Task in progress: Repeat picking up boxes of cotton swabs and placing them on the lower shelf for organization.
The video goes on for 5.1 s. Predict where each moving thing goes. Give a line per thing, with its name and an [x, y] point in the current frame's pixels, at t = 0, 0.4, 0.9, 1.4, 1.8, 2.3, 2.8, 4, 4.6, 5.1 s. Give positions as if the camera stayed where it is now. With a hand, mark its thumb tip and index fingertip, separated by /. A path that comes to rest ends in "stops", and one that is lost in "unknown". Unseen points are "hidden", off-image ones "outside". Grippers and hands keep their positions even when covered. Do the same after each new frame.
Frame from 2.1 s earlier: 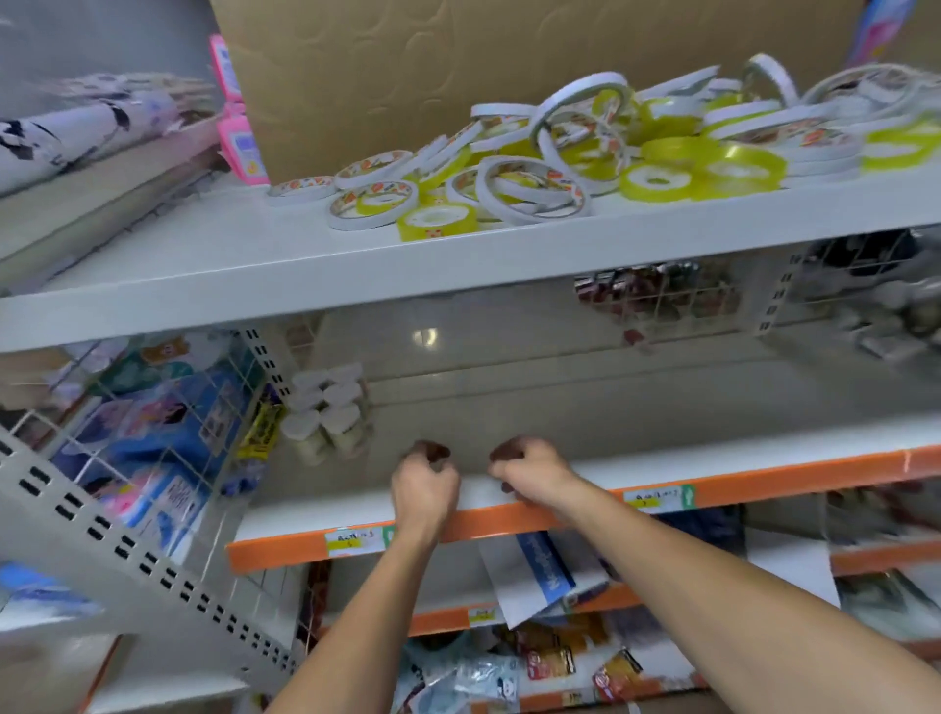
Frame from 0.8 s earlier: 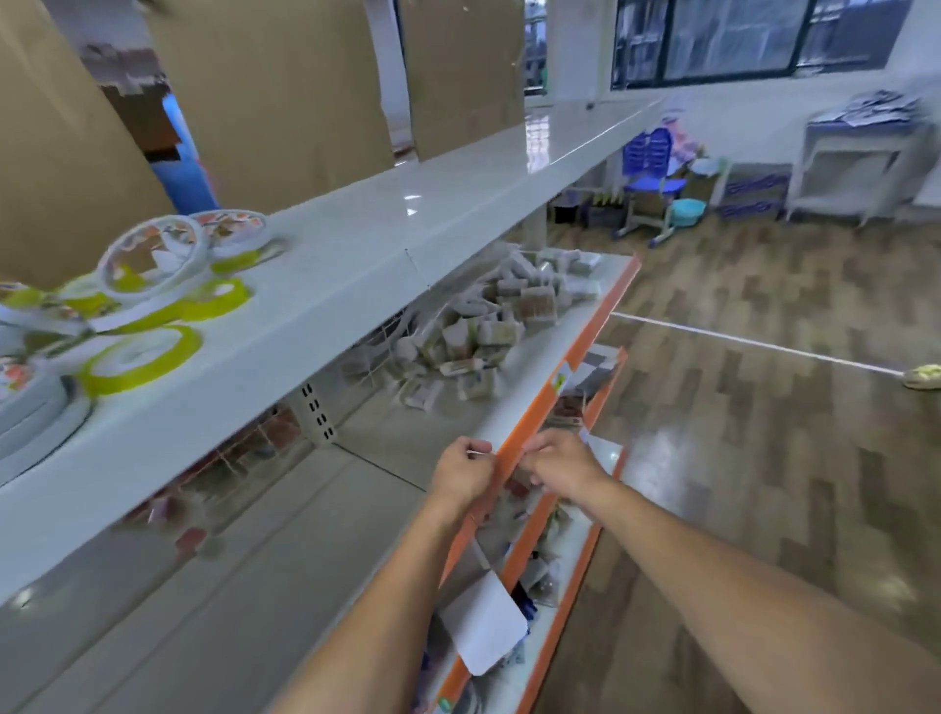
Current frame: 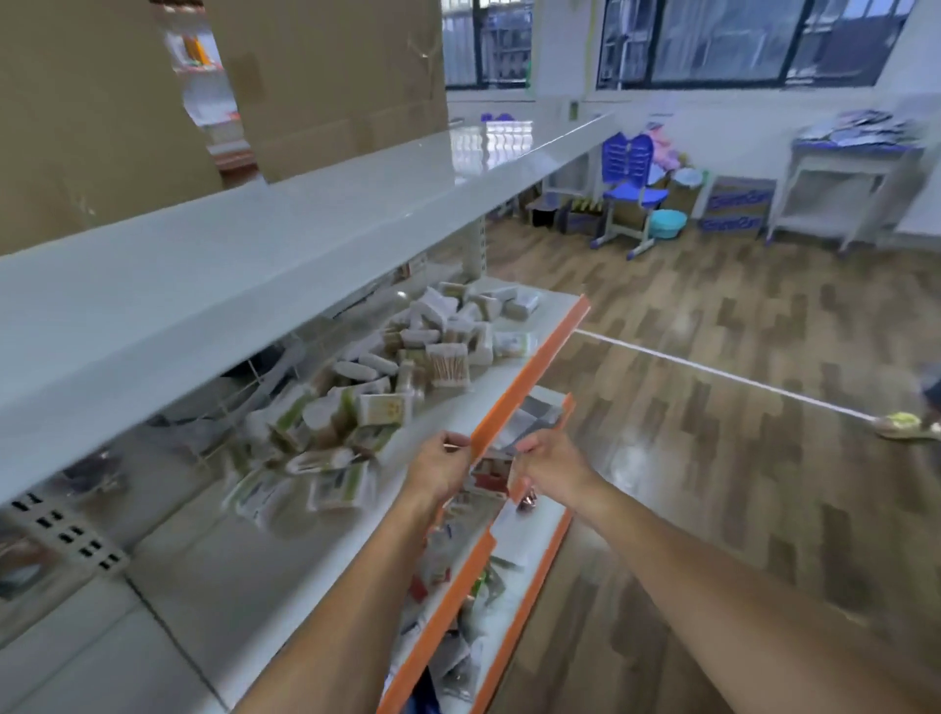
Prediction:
heart-shaped cotton swab box: hidden hidden hidden [455, 333] [449, 315] [451, 307] [458, 313] [431, 364] [385, 442] [326, 574]
heart-shaped cotton swab box: hidden hidden hidden [483, 328] [486, 299] [490, 283] [478, 299] [452, 334] [403, 396] [343, 510]
left hand: [480, 448]/[472, 450] [511, 393]/[491, 390] [471, 330]/[441, 318] [469, 328]/[435, 324] [456, 310]/[448, 313] [442, 297]/[438, 297] [454, 297]/[449, 286] [432, 351]/[416, 357] [385, 422]/[359, 442] [329, 546]/[297, 567]
right hand: [519, 472]/[515, 461] [551, 414]/[547, 401] [511, 348]/[500, 341] [494, 346]/[470, 333] [485, 300]/[485, 301] [483, 266]/[474, 279] [483, 291]/[467, 291] [448, 329]/[441, 339] [391, 399]/[407, 396] [332, 516]/[321, 520]

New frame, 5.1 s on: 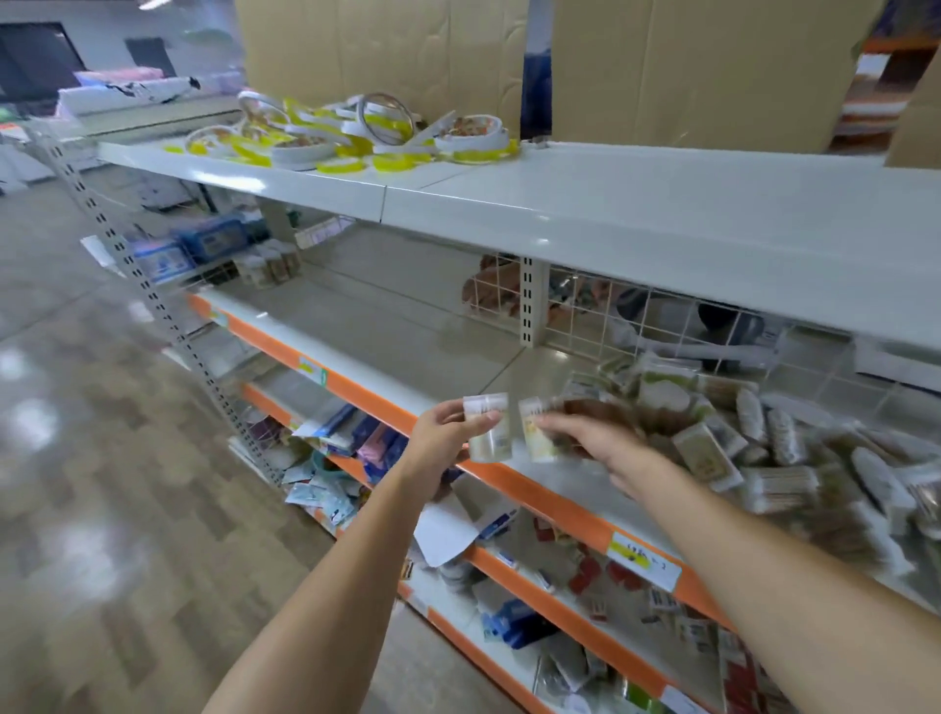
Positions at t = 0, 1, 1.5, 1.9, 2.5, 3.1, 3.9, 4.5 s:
heart-shaped cotton swab box: [488, 427] [226, 396] [169, 343] [149, 315] [185, 274] [219, 268] [223, 267] [214, 266]
heart-shaped cotton swab box: [544, 428] [282, 385] [222, 338] [195, 314] [235, 281] [234, 269] [224, 266] [227, 272]
left hand: [501, 418]/[494, 409] [236, 385]/[234, 389] [180, 334]/[177, 340] [158, 308]/[158, 313] [191, 275]/[186, 266] [220, 276]/[221, 263] [226, 275]/[229, 261] [214, 287]/[219, 281]
right hand: [528, 416]/[536, 418] [272, 383]/[284, 377] [213, 336]/[221, 334] [186, 311]/[198, 310] [228, 283]/[241, 279] [230, 278]/[236, 270] [223, 273]/[222, 259] [249, 289]/[270, 289]

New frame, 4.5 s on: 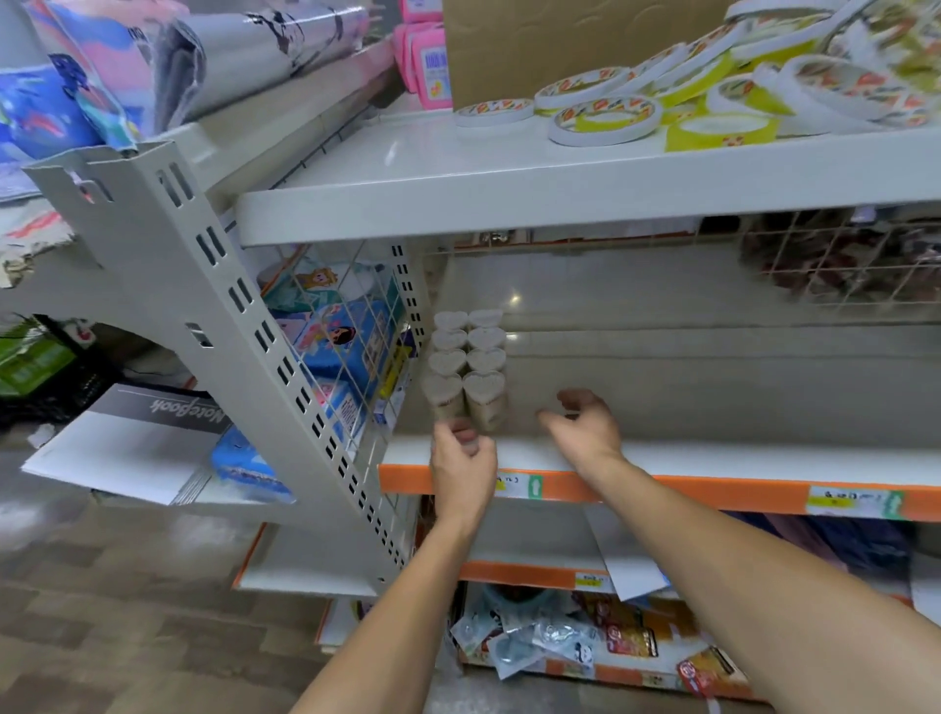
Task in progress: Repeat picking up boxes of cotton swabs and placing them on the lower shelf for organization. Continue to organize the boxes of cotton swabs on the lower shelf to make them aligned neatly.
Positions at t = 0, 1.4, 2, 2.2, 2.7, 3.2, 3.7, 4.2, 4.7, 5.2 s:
left hand: [482, 438]/[467, 422] outside outside outside outside outside outside outside outside outside
right hand: [539, 412]/[556, 396] outside outside outside outside outside outside outside outside outside

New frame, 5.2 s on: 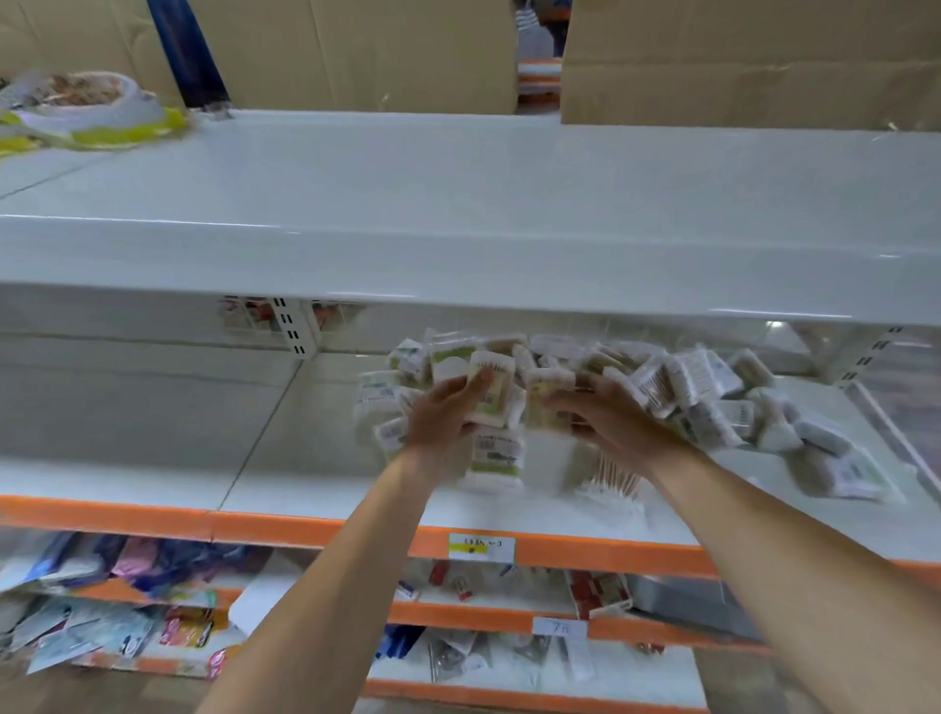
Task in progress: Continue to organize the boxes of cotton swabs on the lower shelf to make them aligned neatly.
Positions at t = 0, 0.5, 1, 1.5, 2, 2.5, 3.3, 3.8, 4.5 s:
heart-shaped cotton swab box: [491, 387] [366, 437] [191, 519] outside outside outside outside outside outside
heart-shaped cotton swab box: [550, 399] [421, 421] [266, 480] outside outside outside outside outside outside
left hand: [490, 377]/[496, 386] [365, 423]/[350, 430] [182, 501]/[192, 509] outside outside outside outside outside outside
right hand: [540, 399]/[537, 388] [417, 422]/[415, 416] [253, 488]/[252, 474] outside outside outside outside outside outside

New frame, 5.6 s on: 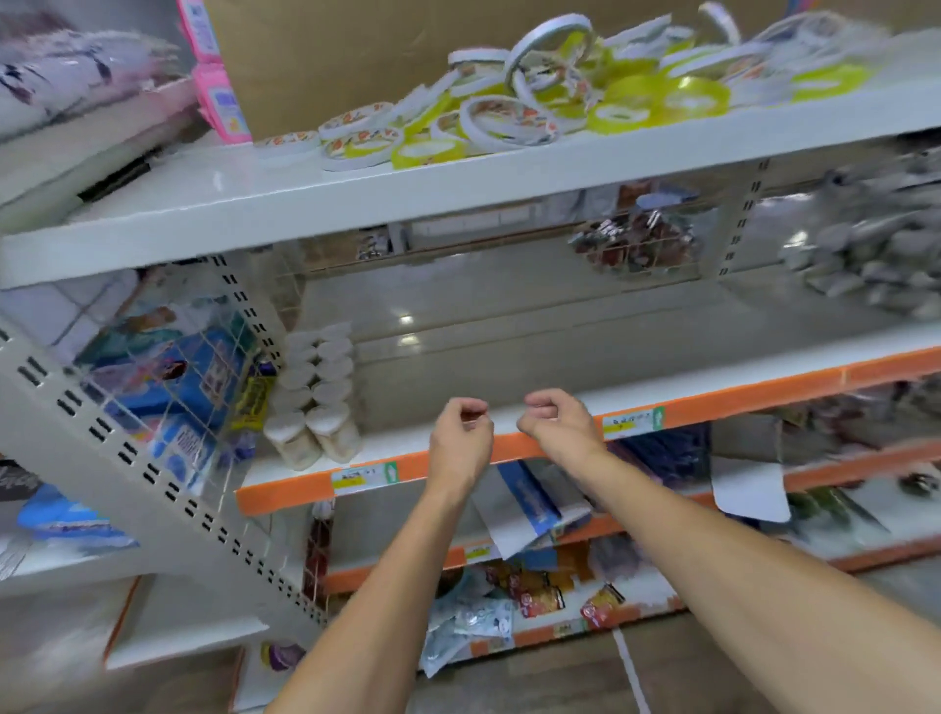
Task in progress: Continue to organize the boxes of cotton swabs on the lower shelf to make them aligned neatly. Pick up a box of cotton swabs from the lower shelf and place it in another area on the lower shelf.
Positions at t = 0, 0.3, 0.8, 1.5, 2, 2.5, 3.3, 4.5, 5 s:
heart-shaped cotton swab box: hidden hidden hidden outside outside [920, 230] outside outside outside
left hand: [482, 423]/[489, 409] [645, 405]/[650, 396] [879, 406]/[898, 403] outside outside/[903, 231] [932, 240]/[881, 234] outside outside outside
right hand: [518, 422]/[522, 404] [673, 423]/[679, 408] outside outside outside outside outside outside outside

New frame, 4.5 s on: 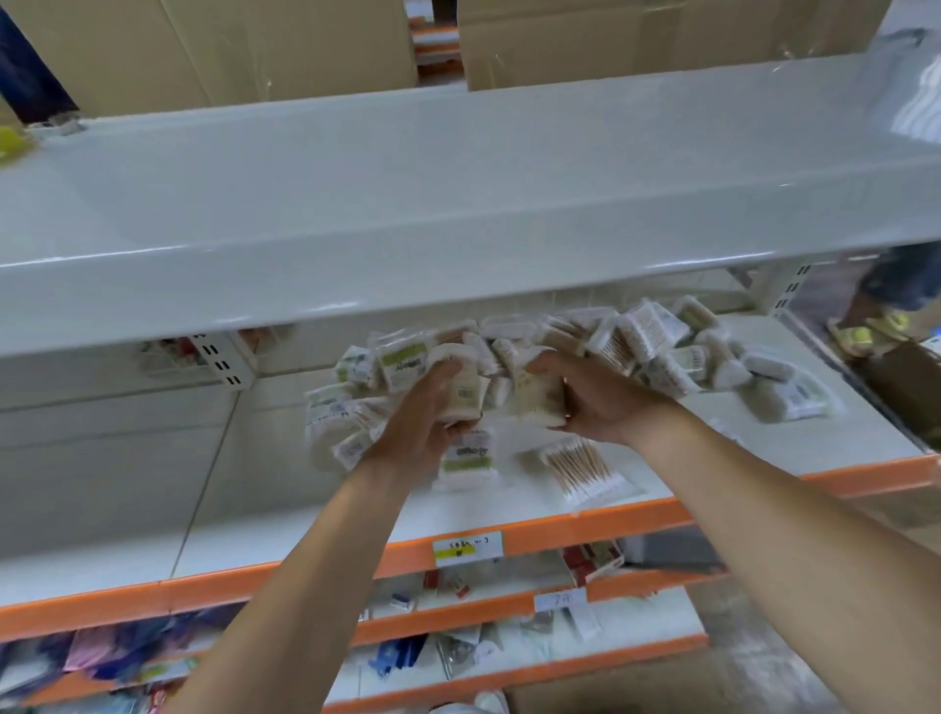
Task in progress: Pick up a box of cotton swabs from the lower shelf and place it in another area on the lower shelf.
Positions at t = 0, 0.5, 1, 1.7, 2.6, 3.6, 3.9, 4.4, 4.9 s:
heart-shaped cotton swab box: [457, 383] [387, 455] [198, 589] outside outside outside outside outside outside
heart-shaped cotton swab box: [540, 387] [458, 433] [300, 530] outside outside outside outside outside outside
left hand: [468, 365]/[477, 363] [393, 442]/[383, 433] [204, 562]/[207, 554] outside outside outside outside outside outside
right hand: [521, 371]/[515, 370] [429, 429]/[439, 409] [255, 548]/[266, 517] outside outside outside outside outside outside

